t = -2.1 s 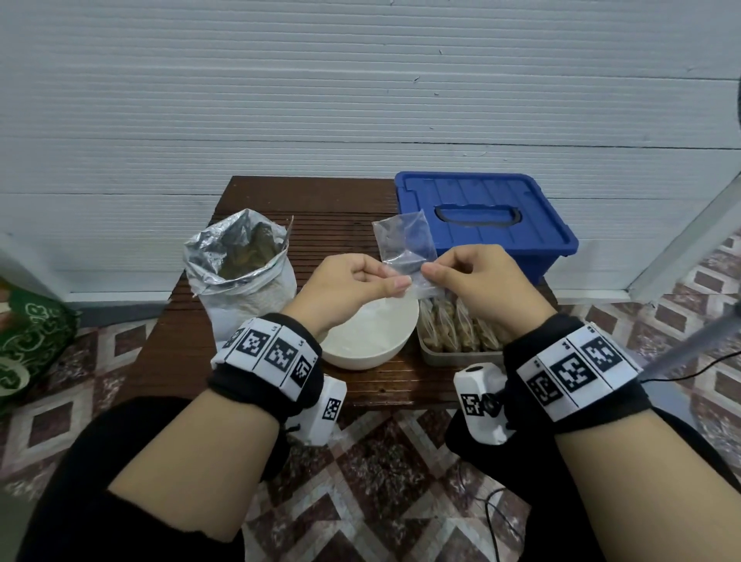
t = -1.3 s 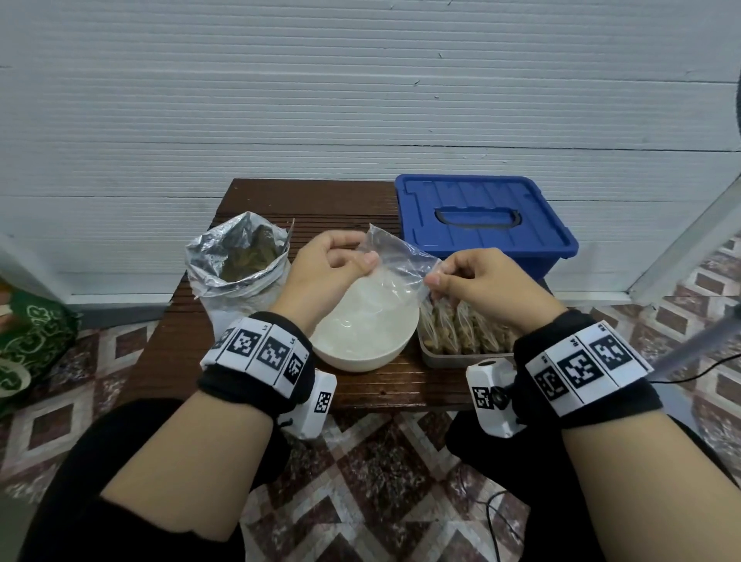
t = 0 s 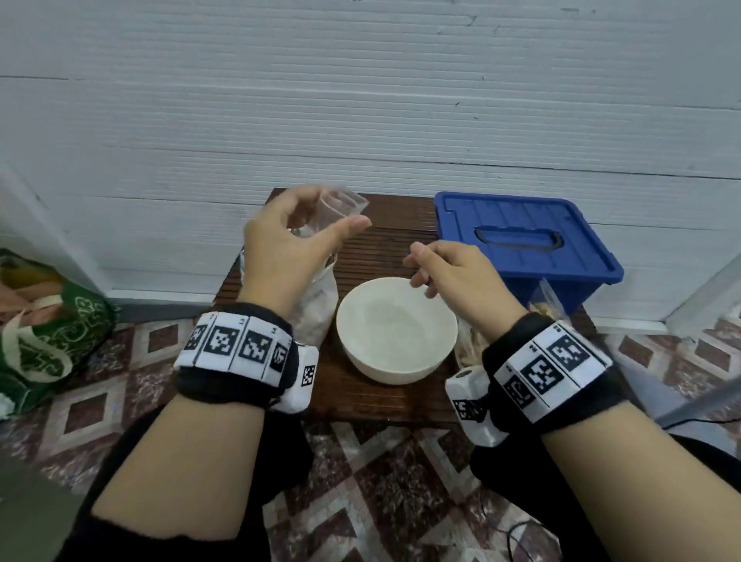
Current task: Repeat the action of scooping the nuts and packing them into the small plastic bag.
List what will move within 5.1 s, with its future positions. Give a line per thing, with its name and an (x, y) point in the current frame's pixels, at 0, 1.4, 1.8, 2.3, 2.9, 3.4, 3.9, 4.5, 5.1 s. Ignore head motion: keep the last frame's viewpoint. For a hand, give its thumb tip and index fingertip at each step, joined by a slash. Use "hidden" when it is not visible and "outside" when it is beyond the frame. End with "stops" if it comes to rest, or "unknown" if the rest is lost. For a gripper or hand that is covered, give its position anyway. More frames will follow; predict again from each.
small clear zip bag: (333, 213) (227, 242) (245, 248) (258, 243) (255, 228) (233, 222) (250, 229) (240, 235) (259, 241)
long metal spoon: hidden (337, 241) (344, 208) (321, 207) (295, 179) (333, 176) (301, 248) (343, 228) (346, 206)
left hand: (370, 222)/(343, 196) (271, 252)/(250, 235) (284, 263)/(270, 239) (299, 259)/(284, 237) (292, 238)/(269, 217) (256, 215)/(236, 204) (285, 236)/(264, 221) (276, 246)/(251, 224) (285, 256)/(266, 226)
right hand: (414, 243)/(406, 271) (386, 196)/(367, 214) (399, 162)/(377, 176) (358, 163)/(340, 179) (328, 127)/(314, 140) (387, 121)/(367, 133) (307, 240)/(304, 252) (400, 185)/(379, 200) (398, 151)/(378, 167)

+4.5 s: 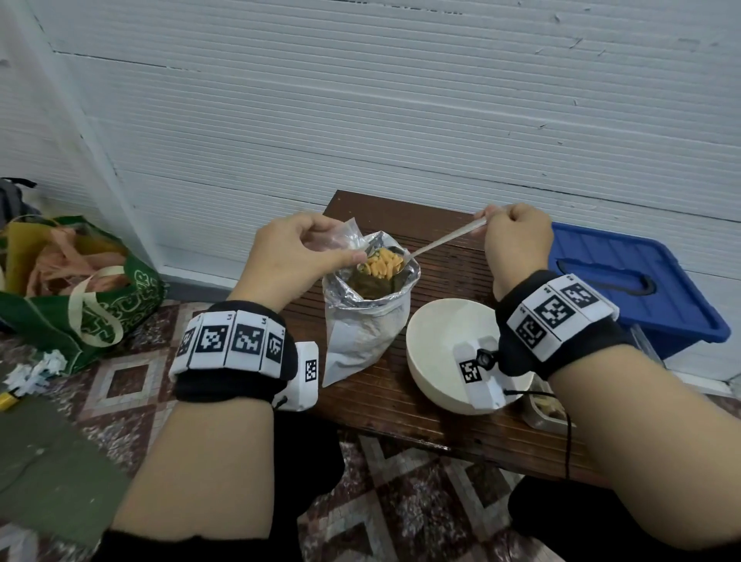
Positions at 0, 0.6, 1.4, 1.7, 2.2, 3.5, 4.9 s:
small clear zip bag: (337, 241) (350, 249) (362, 251) (362, 242) (335, 224) (345, 242) (357, 219)
long metal spoon: (431, 246) (438, 224) (423, 221) (415, 201) (455, 198) (452, 225) (414, 269)
left hand: (371, 257)/(349, 231) (376, 268)/(356, 234) (392, 271)/(369, 236) (401, 260)/(372, 233) (369, 228)/(338, 216) (381, 259)/(359, 237) (384, 221)/(368, 209)
right hand: (497, 210)/(474, 222) (504, 174)/(479, 188) (487, 173)/(463, 186) (469, 152)/(449, 163) (520, 150)/(499, 158) (521, 196)/(499, 203) (437, 231)/(429, 245)

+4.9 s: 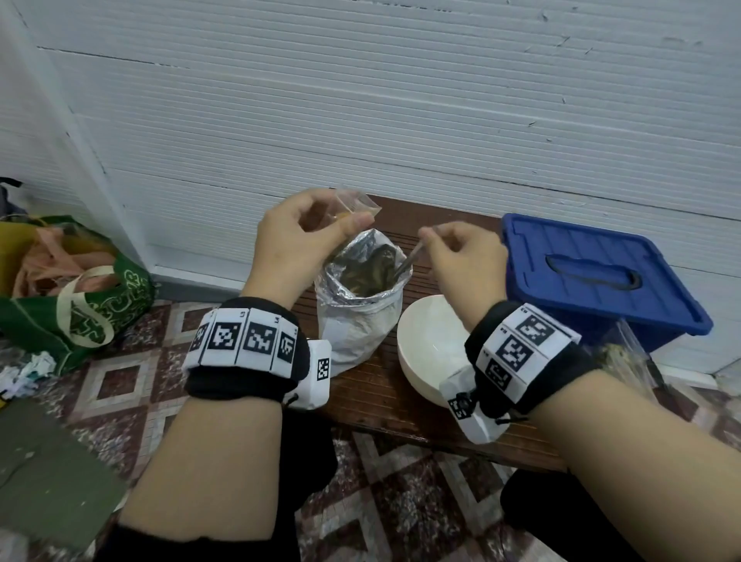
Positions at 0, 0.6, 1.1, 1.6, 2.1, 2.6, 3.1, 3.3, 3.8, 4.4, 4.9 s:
small clear zip bag: (345, 216) (432, 245) (559, 320) (579, 346) (602, 338) (589, 344) (570, 348) (568, 347) (578, 347) hidden hidden
small clear zip bag: hidden hidden hidden hidden hidden hidden hidden hidden (455, 352) (482, 324) (494, 322)
left hand: (372, 217)/(356, 205) (457, 235)/(447, 213) (557, 337)/(552, 284) (552, 366)/(548, 338) (535, 333)/(524, 306) (519, 321)/(515, 305) (511, 317)/(509, 304) (508, 316)/(503, 304) (462, 376)/(451, 328) (512, 324)/(484, 325) (511, 316)/(495, 314)
right hand: (426, 227)/(419, 241) (496, 216)/(468, 240) (558, 293)/(551, 317) (572, 301)/(573, 337) (596, 301)/(599, 329) (587, 306)/(593, 336) (546, 322)/(556, 332) (540, 320)/(551, 332) (552, 289)/(557, 298) (517, 310)/(515, 312) (528, 313)/(527, 324)

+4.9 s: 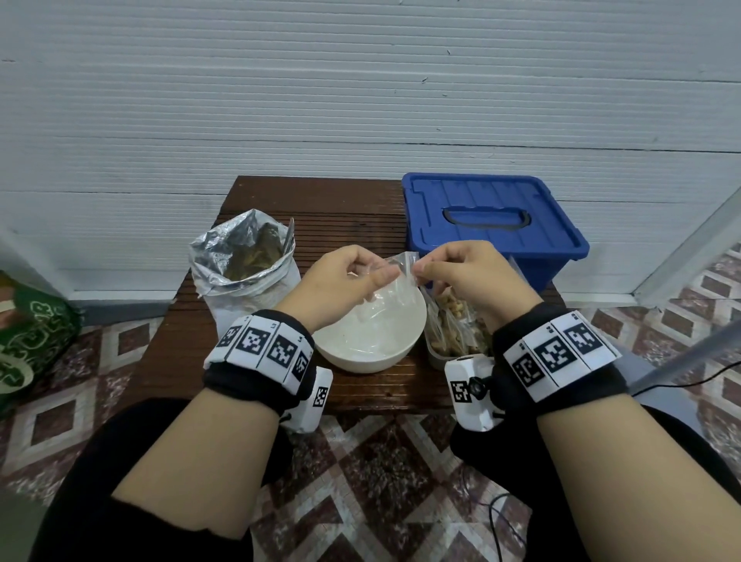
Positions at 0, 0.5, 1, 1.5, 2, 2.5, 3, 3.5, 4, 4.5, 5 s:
small clear zip bag: (391, 282) (397, 256) (403, 260) (393, 260) (384, 262) (353, 222) (205, 213) (196, 213) (173, 224) (223, 235) (219, 223)
long metal spoon: (289, 236) (289, 236) (289, 236) (289, 236) (289, 236) (281, 238) (273, 240) (259, 249) (298, 219) (289, 202) (250, 174)
left hand: (398, 272)/(387, 273) (393, 280)/(374, 262) (378, 259)/(370, 262) (406, 297)/(384, 227) (410, 288)/(398, 244) (380, 244)/(360, 205) (218, 199)/(196, 179) (207, 205)/(194, 190) (202, 242)/(182, 200) (245, 256)/(229, 222) (254, 225)/(233, 222)
right hand: (414, 266)/(415, 277) (415, 270)/(413, 268) (427, 277)/(429, 269) (417, 277)/(421, 270) (410, 248)/(407, 264) (417, 232)/(405, 243) (269, 224)/(282, 226) (253, 231)/(263, 252) (346, 168)/(342, 195) (336, 155)/(337, 177) (287, 108)/(276, 133)

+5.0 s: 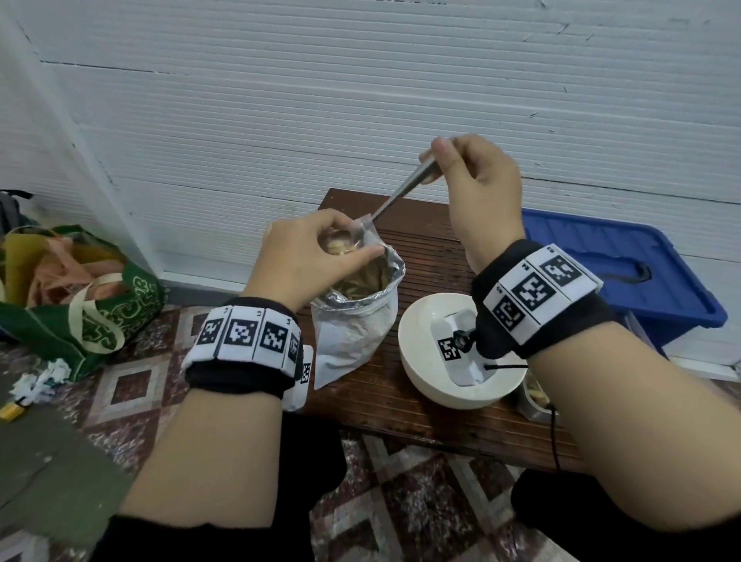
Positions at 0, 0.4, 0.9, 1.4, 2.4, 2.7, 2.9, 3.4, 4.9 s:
small clear zip bag: (347, 241) (330, 237) (335, 242) (323, 238) (329, 237) stops
long metal spoon: (391, 200) (423, 210) (385, 259) (417, 239) (411, 183) (399, 238) (379, 259) (393, 261) (432, 169)
left hand: (391, 250)/(366, 243) (358, 244)/(337, 234) (363, 252)/(344, 236) (353, 246)/(332, 231) (356, 240)/(335, 237) (351, 235)/(332, 237) (353, 236)/(332, 236) (353, 238)/(335, 239) (360, 240)/(341, 233)
right hand: (441, 143)/(423, 165) (480, 150)/(464, 171) (390, 239)/(388, 257) (478, 200)/(458, 223) (484, 126)/(463, 140) (441, 177)/(427, 198) (379, 235)/(379, 250) (425, 217)/(410, 238) (516, 106)/(490, 126)

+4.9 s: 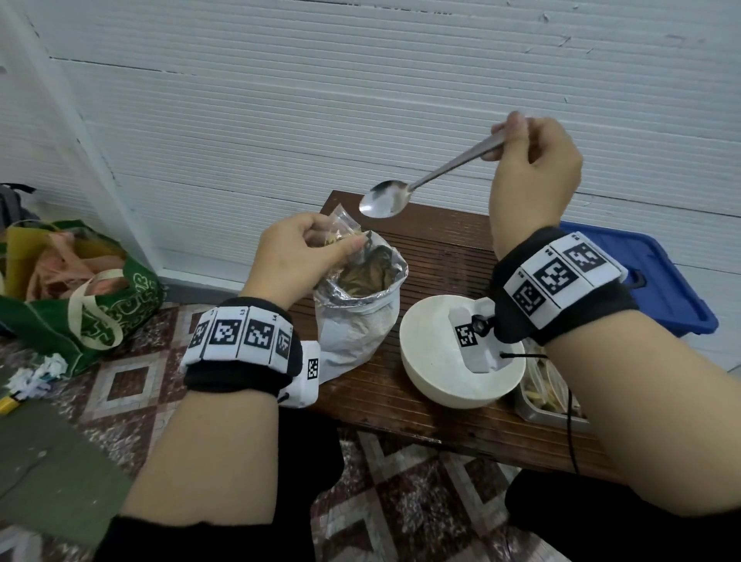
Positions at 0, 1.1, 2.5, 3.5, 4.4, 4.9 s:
small clear zip bag: (337, 235) (431, 247) (599, 327) (586, 353) stops
long metal spoon: (438, 173) hidden (399, 265) stops
left hand: (366, 240)/(347, 233) (457, 238)/(454, 223) (529, 340)/(519, 307) (509, 332)/(506, 312) (467, 383)/(458, 337) (472, 372)/(455, 347)
right hand: (519, 115)/(494, 133) (483, 201)/(458, 236) (616, 301)/(620, 322) (559, 328)/(578, 344) (592, 293)/(594, 320) (599, 295)/(587, 314)

